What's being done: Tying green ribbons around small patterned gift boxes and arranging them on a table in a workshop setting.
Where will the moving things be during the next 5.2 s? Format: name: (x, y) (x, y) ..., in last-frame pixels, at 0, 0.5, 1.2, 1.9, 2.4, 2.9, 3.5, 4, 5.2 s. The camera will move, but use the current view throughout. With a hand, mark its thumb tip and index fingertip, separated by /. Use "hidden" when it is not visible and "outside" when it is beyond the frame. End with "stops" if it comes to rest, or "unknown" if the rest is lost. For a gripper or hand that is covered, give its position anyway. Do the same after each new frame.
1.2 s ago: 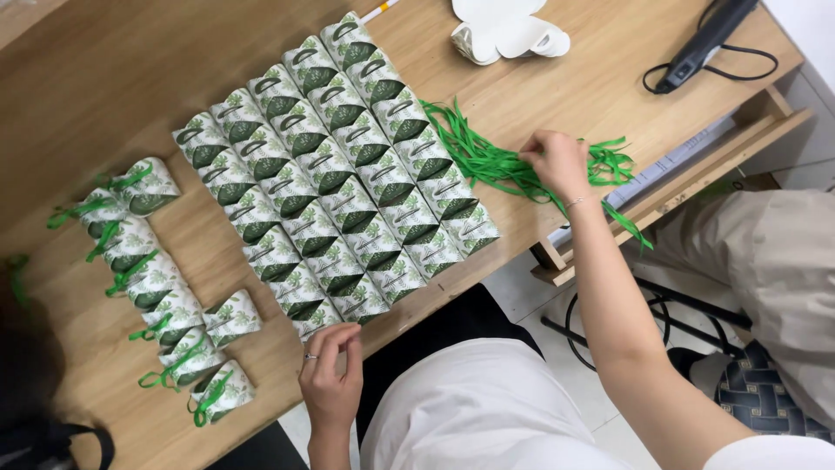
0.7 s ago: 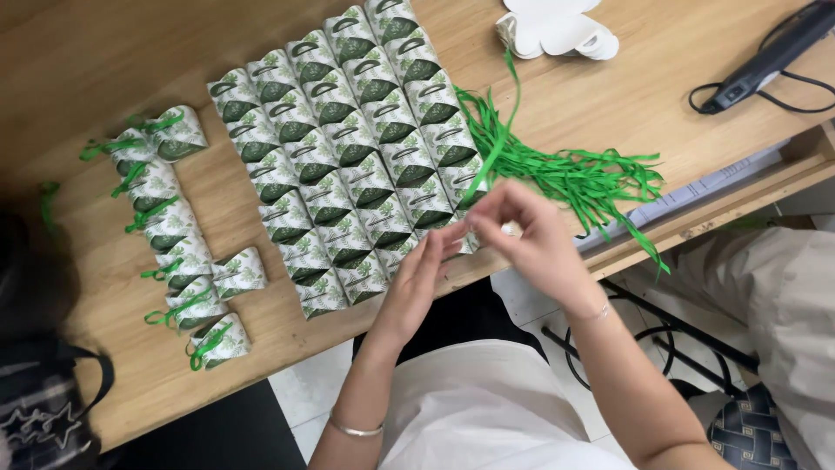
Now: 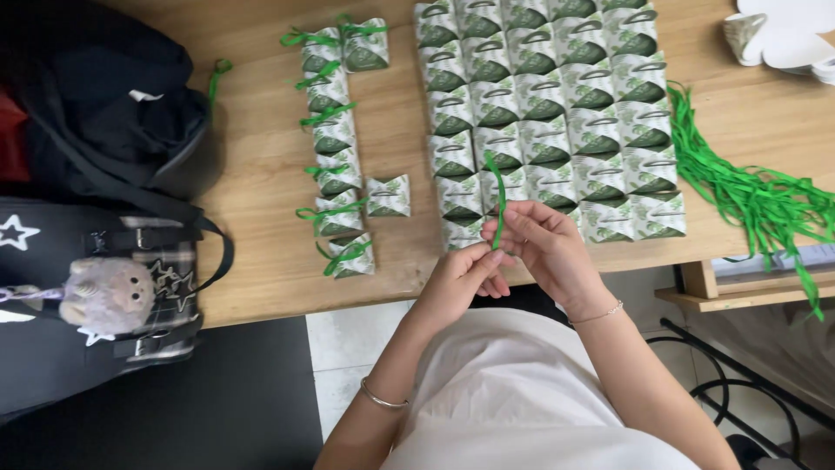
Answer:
green ribbon: (500, 209) (447, 234) (398, 273) (402, 273) (369, 232) (377, 206) (381, 211) (381, 210) (374, 223)
small green and white patterned gift box: (388, 196) (388, 196) (397, 237) (385, 235) (347, 236) stops
left hand: (496, 253)/(510, 265) (412, 262)/(410, 246) (394, 235)/(397, 230) (377, 229)/(373, 226) (332, 209)/(339, 208) (362, 217)/(368, 207) (370, 223)/(377, 207) (369, 218)/(369, 197) (365, 223)/(364, 215)
right hand: (517, 214)/(501, 212) (459, 228)/(455, 233) (407, 238)/(406, 239) (407, 244)/(405, 236) (406, 232)/(392, 223) (395, 208)/(384, 208) (390, 206)/(384, 209) (383, 215)/(379, 200) (384, 233)/(383, 233)

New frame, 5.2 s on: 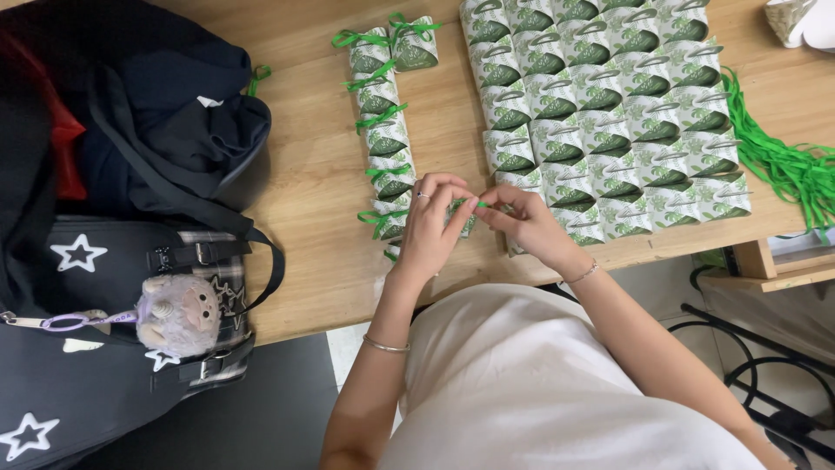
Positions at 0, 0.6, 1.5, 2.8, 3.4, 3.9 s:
green ribbon: (475, 205) (474, 199) (447, 221) (457, 238) stops
small green and white patterned gift box: (462, 221) (462, 221) (446, 218) (468, 252) (472, 257) (477, 258)
left hand: (473, 204)/(470, 196) (464, 199)/(469, 198) (357, 217)/(352, 224) (447, 239)/(453, 240) (459, 245)/(455, 239) (468, 243)/(449, 238)
right hand: (481, 216)/(478, 216) (483, 200)/(480, 206) (549, 226)/(560, 229) (471, 223)/(467, 230) (465, 229)/(457, 228) (467, 239)/(457, 233)

